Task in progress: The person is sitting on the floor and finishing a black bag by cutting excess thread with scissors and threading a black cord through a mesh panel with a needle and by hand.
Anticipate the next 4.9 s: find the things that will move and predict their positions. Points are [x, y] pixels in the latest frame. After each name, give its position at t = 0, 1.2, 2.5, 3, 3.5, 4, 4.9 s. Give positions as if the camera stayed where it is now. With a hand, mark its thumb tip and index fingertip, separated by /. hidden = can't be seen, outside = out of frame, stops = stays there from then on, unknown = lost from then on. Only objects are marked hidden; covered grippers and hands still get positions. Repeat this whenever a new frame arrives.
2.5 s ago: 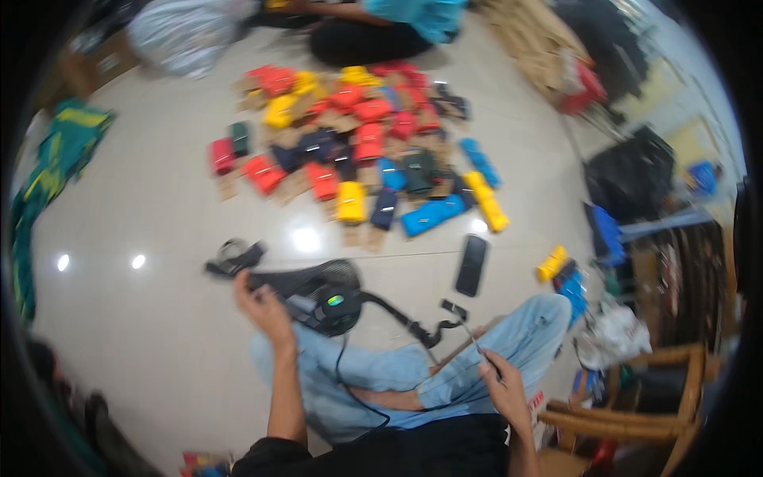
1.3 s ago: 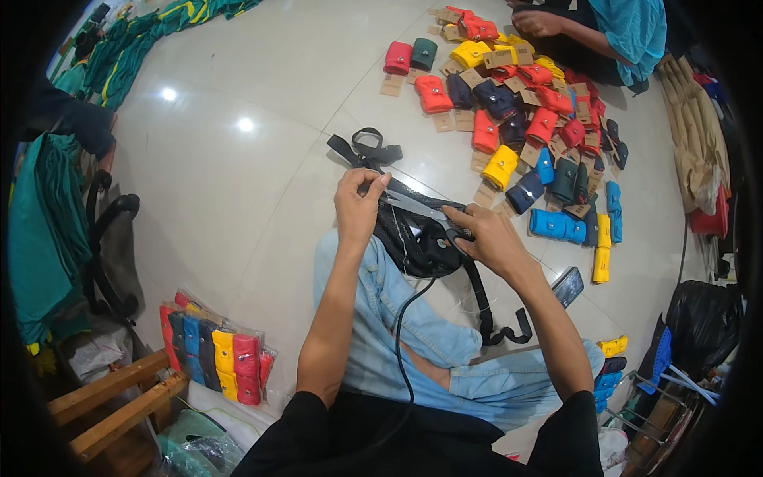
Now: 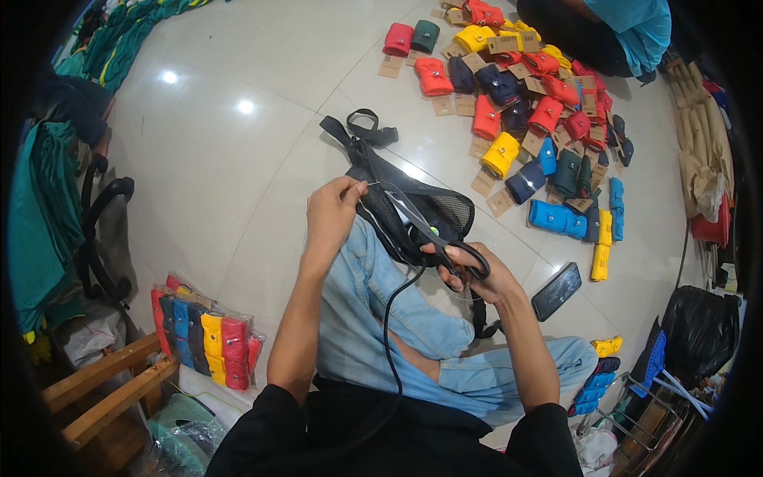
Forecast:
black mesh waist bag: [411, 215] [410, 211] [407, 208] [399, 201] [407, 221] [405, 215] [415, 223]
black-handled scissors: [438, 242] [497, 246] [503, 261] stops
thin white string: [374, 184] [126, 301] [400, 243] [404, 234] [400, 239] [425, 255] [341, 281]
right hand: [448, 246]/[427, 251] [491, 251]/[511, 229] [417, 242]/[445, 215] [428, 214]/[423, 193] [461, 236]/[462, 220] [424, 256]/[433, 245] [435, 273]/[440, 265]

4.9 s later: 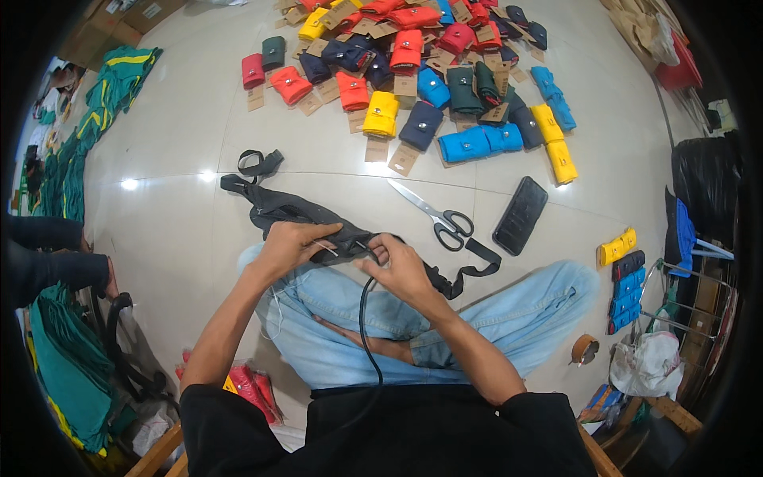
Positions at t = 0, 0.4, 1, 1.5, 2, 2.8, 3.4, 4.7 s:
thin white string: [279, 304] [282, 303] [275, 284] [278, 286] [274, 281] [273, 282] [274, 286] [321, 246]
black cord: [362, 324] [356, 321] [357, 324] [352, 335] [360, 326] [375, 317] [361, 318] [368, 307]
left hand: [329, 247]/[335, 228] [331, 242]/[332, 234] [315, 219]/[311, 191] [305, 236]/[308, 207] [301, 219]/[295, 197] [291, 213]/[287, 208] [333, 235]/[329, 208] [351, 201]/[357, 149]
right hand: [367, 260]/[371, 250] [371, 231]/[366, 229] [357, 239]/[363, 227] [337, 241]/[346, 231] [348, 233]/[354, 223] [365, 234]/[373, 222] [358, 238]/[362, 228] [379, 193]/[369, 177]

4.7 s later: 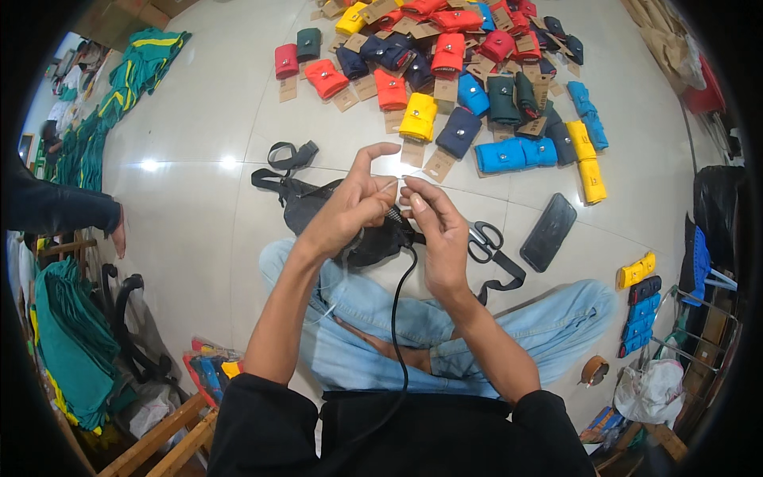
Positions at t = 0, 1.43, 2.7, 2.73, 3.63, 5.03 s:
black mesh waist bag: [340, 224] [340, 224] [372, 236] [373, 236] [373, 236] [365, 235]
thin white string: [352, 250] [470, 267] [472, 270] [472, 271] [471, 269] [465, 265]
black cord: [395, 316] [393, 335] [395, 340] [395, 340] [393, 337] [389, 338]
left hand: [388, 207]/[395, 152] [385, 238]/[378, 230] [393, 227]/[398, 219] [393, 228]/[398, 219] [396, 221]/[395, 211] [374, 232]/[393, 221]
right hand: [416, 200]/[406, 182] [389, 252]/[388, 265] [392, 247]/[390, 262] [392, 246]/[390, 262] [394, 241]/[390, 257] [386, 243]/[383, 256]

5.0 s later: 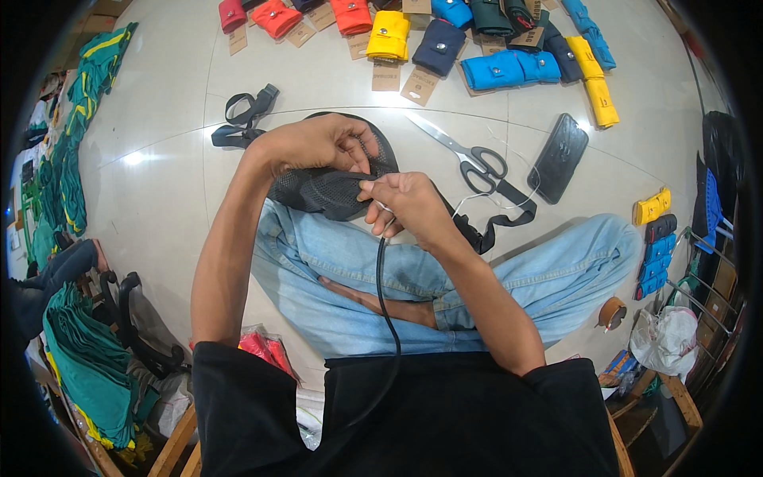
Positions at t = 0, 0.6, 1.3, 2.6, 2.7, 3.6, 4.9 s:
left hand: [351, 172]/[372, 156] [352, 174]/[365, 159] [343, 176]/[358, 167] [356, 163]/[351, 166] [356, 163]/[352, 166] [361, 162]/[336, 170] [358, 170]/[349, 171]

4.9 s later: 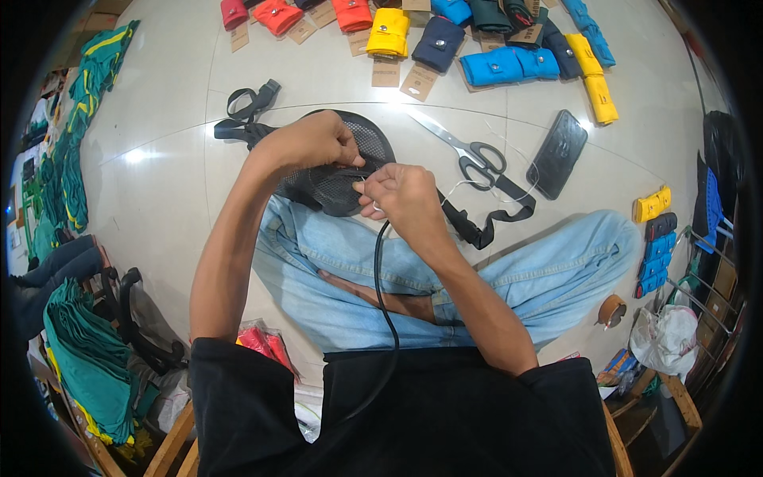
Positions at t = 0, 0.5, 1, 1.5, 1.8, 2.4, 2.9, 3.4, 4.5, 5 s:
left hand: [357, 165]/[348, 165] [361, 153]/[351, 155] [371, 139]/[371, 139] [384, 128]/[381, 119] [390, 131]/[385, 127] [386, 129]/[380, 125] [388, 130]/[380, 127] [379, 144]/[367, 149] [368, 154]/[367, 155] [363, 143]/[359, 142]
right hand: [363, 181]/[364, 190] [375, 162]/[388, 164] [373, 152]/[368, 156] [375, 151]/[372, 163] [382, 149]/[377, 161] [381, 150]/[376, 163] [381, 148]/[376, 160] [376, 154]/[372, 163] [372, 164]/[369, 168] [374, 189]/[391, 177]

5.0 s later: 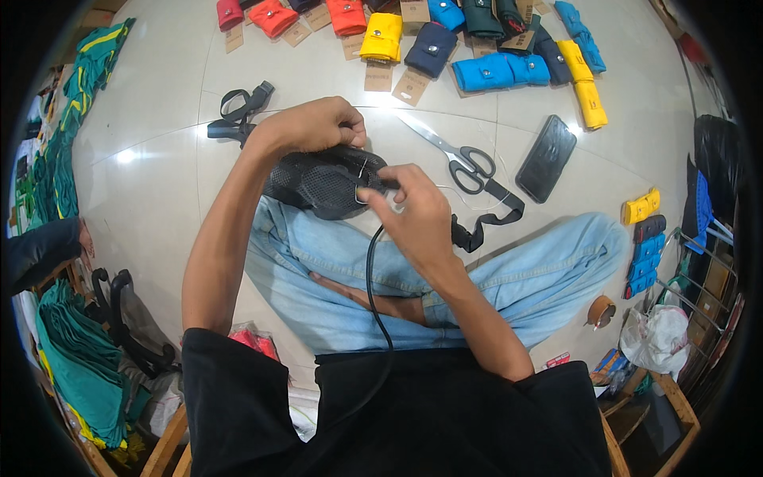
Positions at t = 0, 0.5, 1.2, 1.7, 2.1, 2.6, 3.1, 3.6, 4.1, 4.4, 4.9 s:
black mesh waist bag: [324, 179] [327, 184] [295, 164] [309, 166] [311, 171] [311, 170] [311, 172] [306, 174] stops
thin white string: [451, 188] [395, 165] [386, 167] [390, 174] [409, 194] [381, 219] [377, 223] [382, 231] [380, 232] [386, 236] [381, 230]
black cord: [370, 290] [371, 289] [379, 292] [384, 291] [386, 292] [378, 294] [374, 294] [377, 325] [374, 312] stops
left hand: [356, 145]/[352, 145] [357, 145]/[355, 142] [373, 167]/[374, 165] [371, 178]/[389, 188] [375, 183]/[382, 192] [367, 193]/[371, 204] [371, 195]/[375, 207] [368, 215]/[373, 219] [362, 209]/[370, 216] stops
right hand: [367, 191]/[383, 179] [382, 161]/[381, 170] [380, 170]/[379, 161] [387, 163]/[390, 169] [389, 194]/[396, 197] [397, 195]/[397, 183] [398, 205]/[398, 200] [385, 226]/[365, 211] [381, 237]/[371, 214] [378, 226]/[374, 210] [383, 221]/[379, 213]

